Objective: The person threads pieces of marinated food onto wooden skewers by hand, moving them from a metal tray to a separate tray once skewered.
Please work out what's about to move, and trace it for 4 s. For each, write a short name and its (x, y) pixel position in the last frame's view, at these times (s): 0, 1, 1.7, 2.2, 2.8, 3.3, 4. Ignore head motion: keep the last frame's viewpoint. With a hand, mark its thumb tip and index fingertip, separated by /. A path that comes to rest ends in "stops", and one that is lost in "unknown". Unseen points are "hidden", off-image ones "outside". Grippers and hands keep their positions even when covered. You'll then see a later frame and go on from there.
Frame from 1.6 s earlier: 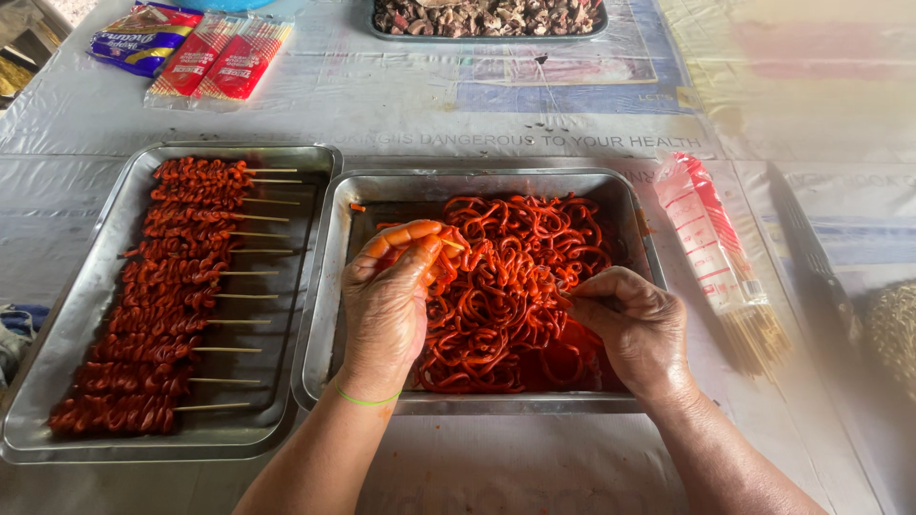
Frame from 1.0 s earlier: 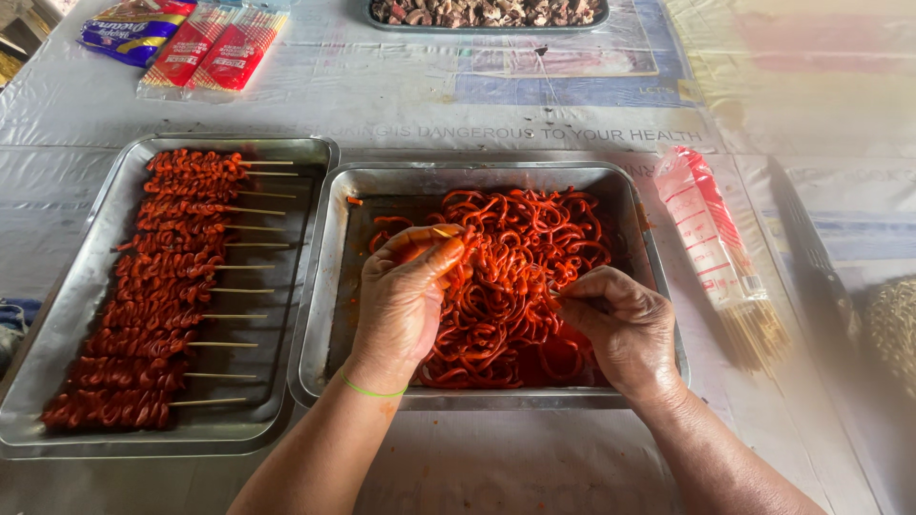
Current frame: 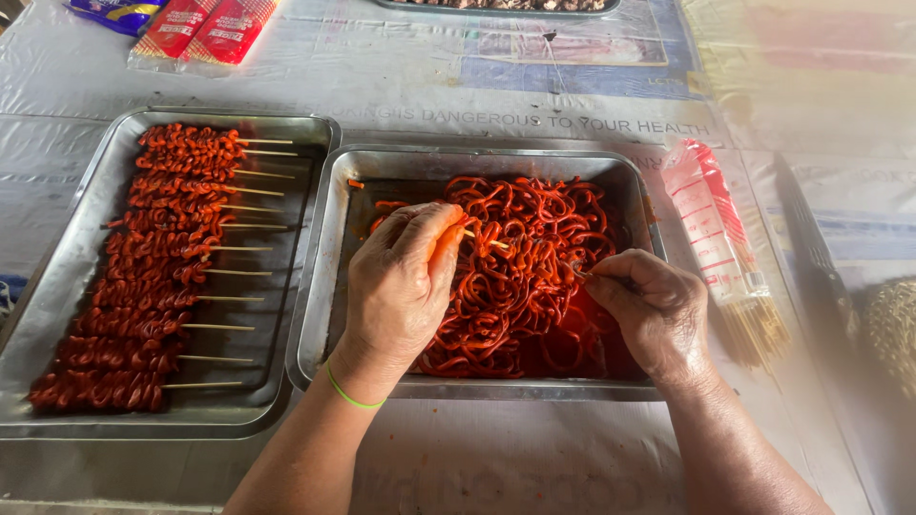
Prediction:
left hand: (458, 226)/(452, 206) (445, 227)/(444, 202) (439, 224)/(438, 209) (438, 226)/(445, 212) (451, 234)/(447, 217) (437, 231)/(437, 212) (425, 227)/(435, 215)

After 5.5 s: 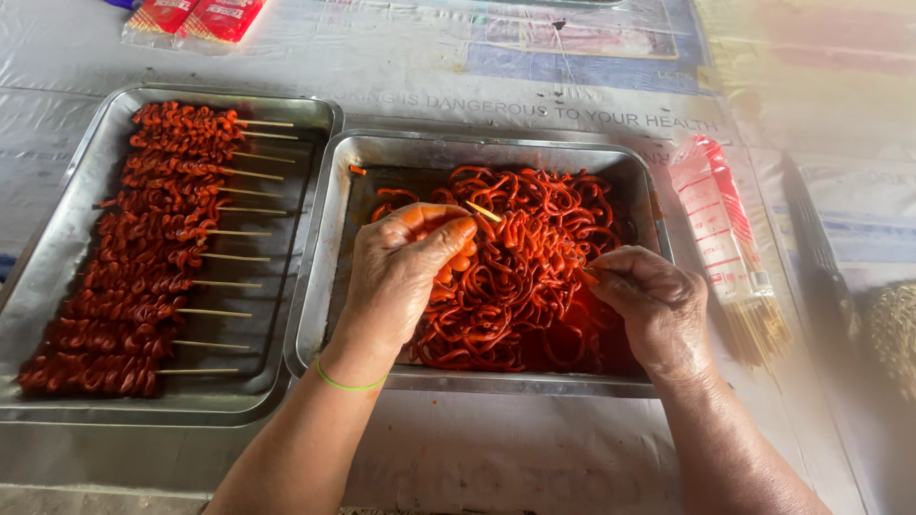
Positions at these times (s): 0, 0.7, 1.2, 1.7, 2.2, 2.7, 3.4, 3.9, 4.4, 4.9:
wooden skewer with red marinated food: (532, 239) (522, 256) (521, 257) (523, 255) (522, 256) (524, 261) (525, 252) (519, 255) (520, 250) (510, 253)
left hand: (464, 227)/(469, 218) (444, 223)/(446, 211) (453, 231)/(452, 216) (435, 224)/(439, 210) (440, 225)/(442, 209) (449, 228)/(452, 214) (437, 222)/(437, 208) (431, 222)/(432, 210) (440, 225)/(443, 205) (440, 223)/(434, 207)
right hand: (596, 277)/(594, 266) (589, 284)/(587, 272) (591, 287)/(589, 274) (598, 287)/(591, 275) (590, 291)/(579, 283) (582, 293)/(575, 283) (586, 284)/(591, 276) (578, 288)/(581, 281) (582, 283)/(585, 273) (566, 296)/(566, 287)

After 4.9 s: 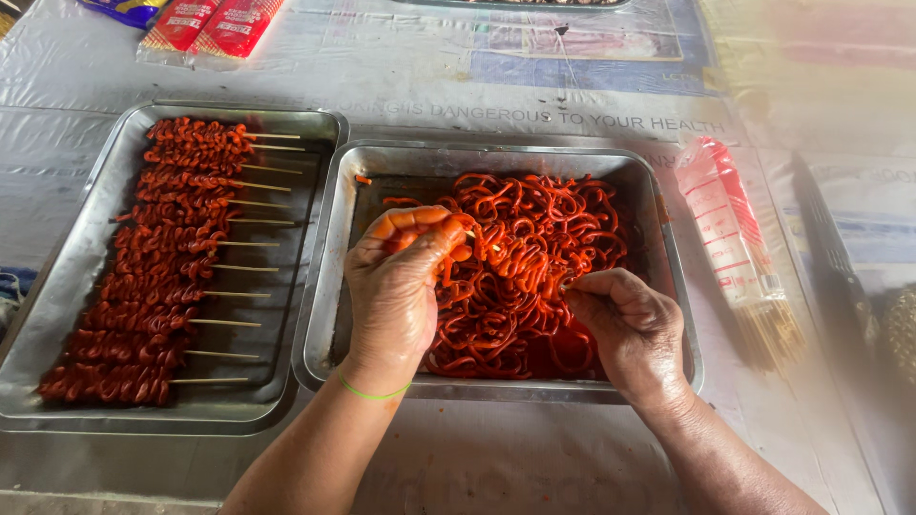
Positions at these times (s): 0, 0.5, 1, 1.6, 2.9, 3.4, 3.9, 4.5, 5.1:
wooden skewer with red marinated food: (515, 257) (511, 258) (513, 261) (530, 252) (521, 254) (539, 236) (530, 253) stops
red marinated intestine strand: (462, 233) (472, 237) (485, 239) (473, 235) (480, 240) (483, 231) (466, 234) (475, 233) (486, 237)
left hand: (442, 230)/(436, 214) (453, 233)/(455, 218) (488, 247)/(492, 228) (448, 228)/(459, 213) (469, 239)/(470, 221) (467, 236)/(472, 222) (445, 226)/(451, 208) (449, 233)/(452, 213) (472, 244)/(477, 224)
right hand: (572, 299)/(572, 290) (569, 301)/(573, 294) (568, 301)/(568, 291) (598, 283)/(603, 271) (571, 292)/(577, 286) (595, 276)/(592, 266) (593, 283)/(598, 274) (581, 289)/(584, 280) (583, 287)/(584, 279)

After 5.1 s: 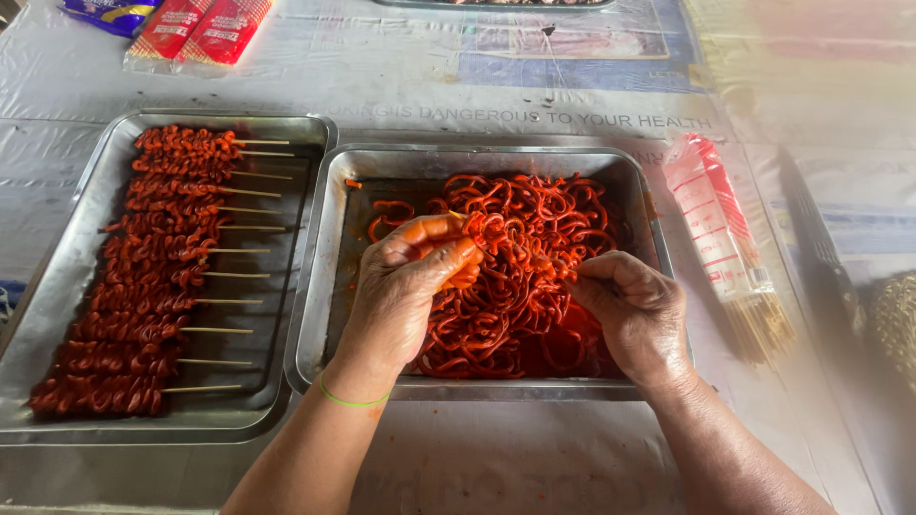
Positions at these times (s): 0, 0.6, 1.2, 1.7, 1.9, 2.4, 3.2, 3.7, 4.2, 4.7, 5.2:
red marinated intestine strand: (474, 236) (452, 232) (462, 231) (460, 232) (460, 233) (465, 235) (458, 234) (453, 235) (455, 238) (462, 242) (469, 244)
left hand: (460, 244)/(465, 224) (433, 229)/(436, 209) (435, 233)/(440, 217) (429, 229)/(436, 213) (430, 229)/(437, 216) (444, 238)/(443, 220) (443, 235)/(443, 219) (436, 235)/(441, 214) (443, 236)/(447, 218) (450, 242)/(455, 221) (451, 239)/(464, 220)

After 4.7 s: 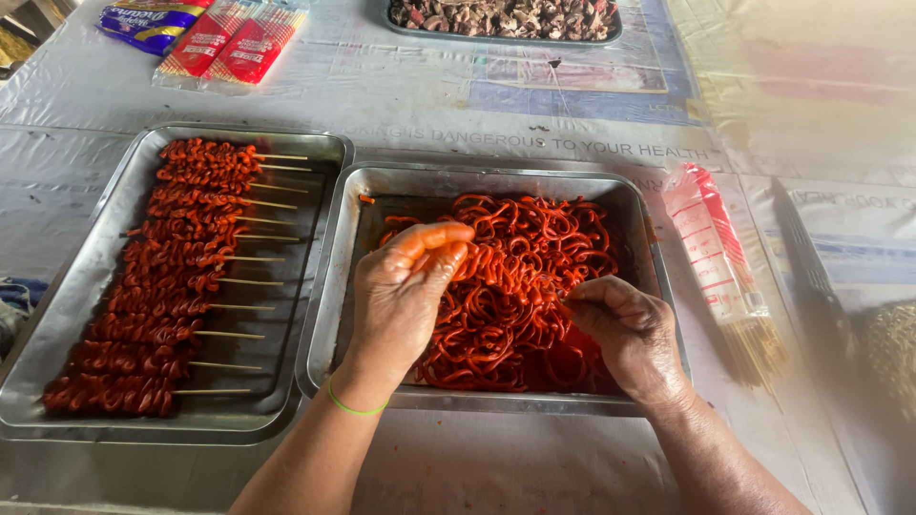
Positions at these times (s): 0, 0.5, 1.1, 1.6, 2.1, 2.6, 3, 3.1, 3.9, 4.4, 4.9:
left hand: (459, 256)/(466, 236) (462, 253)/(474, 236) (461, 255)/(465, 242) (441, 248)/(449, 233) (445, 249)/(450, 231) (451, 252)/(456, 238) (452, 254)/(460, 236) (452, 254)/(461, 235) (460, 242)/(468, 243) (487, 265)/(489, 247) (470, 255)/(472, 246)
right hand: (574, 312)/(571, 301) (574, 310)/(570, 303) (583, 300)/(582, 289) (591, 297)/(598, 290) (590, 298)/(597, 289) (586, 298)/(592, 290) (580, 303)/(587, 295) (580, 304)/(587, 294) (573, 305)/(583, 303) (570, 301)/(580, 299) (553, 317)/(554, 310)

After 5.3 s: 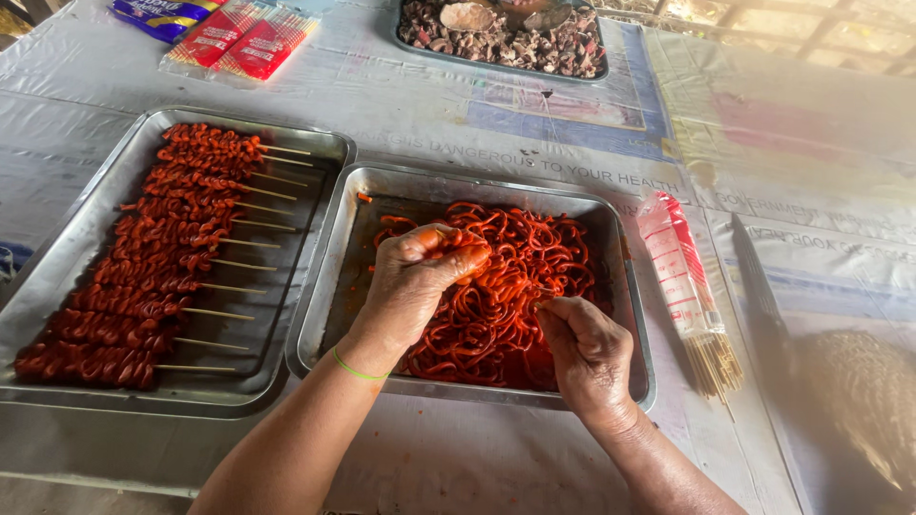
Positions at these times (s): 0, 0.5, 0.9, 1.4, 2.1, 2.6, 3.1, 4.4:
red marinated intestine strand: (479, 253) (482, 247) (481, 250) (490, 251) (516, 264) (516, 265) (521, 274) (520, 276)
left hand: (476, 254)/(476, 246) (463, 239)/(472, 221) (468, 242)/(475, 234) (484, 243)/(490, 239) (541, 282)/(542, 265) (526, 272)/(526, 259) (500, 252)/(502, 242) (515, 279)/(519, 248)
right hand: (542, 314)/(544, 310) (544, 311)/(542, 304) (542, 311)/(542, 306) (542, 311)/(542, 303) (558, 318)/(548, 317) (563, 319)/(557, 327) stops

